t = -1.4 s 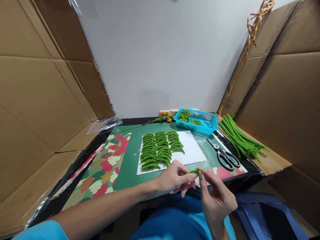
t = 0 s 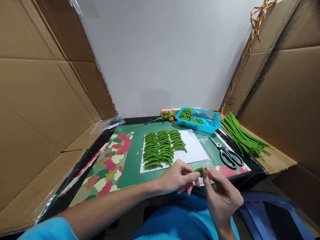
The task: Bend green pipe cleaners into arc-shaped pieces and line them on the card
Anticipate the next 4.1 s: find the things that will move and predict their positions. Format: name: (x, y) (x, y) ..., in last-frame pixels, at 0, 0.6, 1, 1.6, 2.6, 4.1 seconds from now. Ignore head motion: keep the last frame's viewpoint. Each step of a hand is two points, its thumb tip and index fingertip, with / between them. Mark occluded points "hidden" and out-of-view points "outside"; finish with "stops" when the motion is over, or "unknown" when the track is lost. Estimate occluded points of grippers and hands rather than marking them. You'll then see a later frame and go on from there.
green pipe cleaner arc: (201, 171) (199, 172) (200, 172) (201, 168) (187, 148) (186, 147)
left hand: (202, 174)/(199, 187) (203, 176)/(197, 191) (202, 175)/(198, 188) (201, 170)/(197, 173) (181, 149)/(179, 151) (186, 171)/(184, 167)
right hand: (202, 175)/(206, 171) (202, 177)/(202, 170) (204, 176)/(205, 169) (204, 172)/(206, 166) (199, 167)/(200, 156) (197, 169)/(192, 168)

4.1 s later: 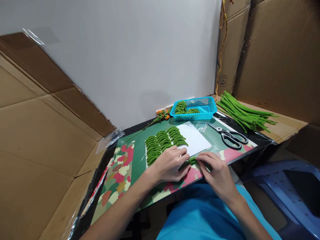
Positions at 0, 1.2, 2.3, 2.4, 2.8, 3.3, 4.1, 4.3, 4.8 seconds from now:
green pipe cleaner arc: (193, 160) (195, 160) (200, 158) (200, 157) (198, 154) (183, 145) stops
left hand: (190, 166)/(188, 162) (198, 162)/(196, 159) (199, 162)/(200, 156) (199, 162)/(199, 155) (195, 155)/(194, 153) (180, 147)/(179, 148) (181, 150)/(177, 148) (181, 150)/(176, 150) (174, 148)/(180, 147)
right hand: (200, 160)/(194, 161) (203, 162)/(198, 162) (202, 162)/(202, 156) (204, 160)/(204, 153) (205, 159)/(204, 152) (205, 160)/(201, 158) (204, 161)/(199, 160) (202, 162)/(198, 161) (201, 162)/(196, 162)

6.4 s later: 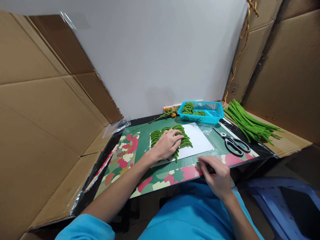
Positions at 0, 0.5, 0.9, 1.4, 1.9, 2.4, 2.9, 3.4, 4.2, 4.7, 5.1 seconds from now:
long green pipe cleaner: hidden hidden hidden hidden hidden hidden hidden (232, 112) (216, 137) (225, 131) (258, 159)
left hand: (180, 140)/(185, 138) (181, 140)/(185, 136) (182, 141)/(187, 134) (179, 136)/(186, 124) (190, 163)/(201, 160) (194, 169)/(204, 169) (196, 168)/(201, 170) (198, 163)/(206, 161) (188, 136)/(193, 136) (197, 147)/(198, 152) (200, 151)/(199, 155)
right hand: (202, 162)/(198, 160) (202, 162)/(198, 160) (202, 162)/(198, 160) (201, 159)/(196, 158) (243, 147)/(242, 145) (257, 144)/(255, 141) (258, 143)/(257, 140) (261, 153)/(252, 150) (252, 151)/(252, 150) (220, 156)/(214, 151) (241, 152)/(237, 144)

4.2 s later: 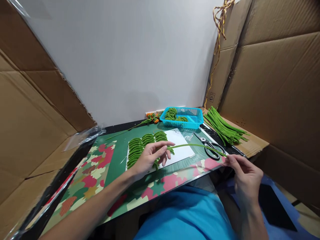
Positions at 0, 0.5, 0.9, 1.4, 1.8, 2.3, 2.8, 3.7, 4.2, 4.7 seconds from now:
long green pipe cleaner: (197, 145) (204, 139) (232, 166) (215, 163) (214, 162) (208, 164) (212, 163) (220, 171) (234, 175) (225, 193)
left hand: (169, 146)/(174, 146) (178, 158)/(180, 163) (180, 162)/(181, 166) (186, 180)/(191, 189) (189, 183)/(196, 192) (192, 190)/(196, 201) (190, 183)/(193, 183) (187, 175)/(188, 177) (186, 173)/(188, 169) (185, 169)/(186, 162)
right hand: (228, 157)/(228, 156) (200, 166)/(195, 160) (218, 160)/(214, 152) (211, 164)/(207, 153) (210, 169)/(205, 155) (203, 165)/(202, 156) (206, 163)/(206, 157) (216, 158)/(213, 149) (232, 158)/(219, 157) (210, 162)/(207, 155)

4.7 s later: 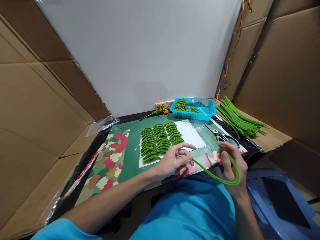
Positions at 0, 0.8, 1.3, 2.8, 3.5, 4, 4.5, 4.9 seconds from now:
long green pipe cleaner: (238, 181) (234, 190) (232, 194) (246, 168) (252, 166) (248, 160) (246, 159) (243, 158)
left hand: (196, 156)/(197, 151) (196, 156)/(193, 156) (197, 156)/(193, 157) (199, 163)/(197, 165) (200, 165)/(197, 170) (198, 158)/(197, 168) (198, 161)/(198, 172) (200, 162)/(198, 173)
right hand: (223, 152)/(219, 145) (212, 160)/(205, 166) (207, 165)/(203, 170) (233, 178)/(234, 154) (234, 168)/(237, 159) (228, 158)/(234, 152) (227, 157)/(235, 152) (224, 156)/(232, 152)

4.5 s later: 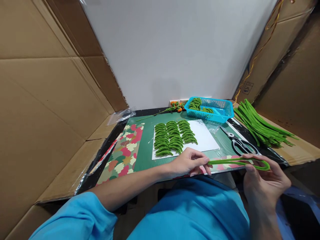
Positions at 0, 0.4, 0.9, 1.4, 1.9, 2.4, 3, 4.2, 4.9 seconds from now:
long green pipe cleaner: (269, 166) (264, 164) (265, 164) (263, 163) (261, 158) (259, 157) (257, 157) (232, 147) (234, 152)
left hand: (212, 160)/(210, 171) (214, 161)/(210, 172) (214, 161)/(210, 173) (215, 166)/(212, 174) (215, 165)/(211, 172) (215, 166)/(211, 173) (217, 172)/(212, 176) (213, 158)/(207, 164) (214, 158)/(207, 170)
right hand: (245, 161)/(254, 156) (241, 159)/(250, 156) (243, 158)/(252, 155) (240, 158)/(251, 156) (250, 157)/(249, 153) (253, 157)/(248, 153) (258, 156)/(249, 154) (232, 147)/(227, 143) (235, 150)/(234, 148)

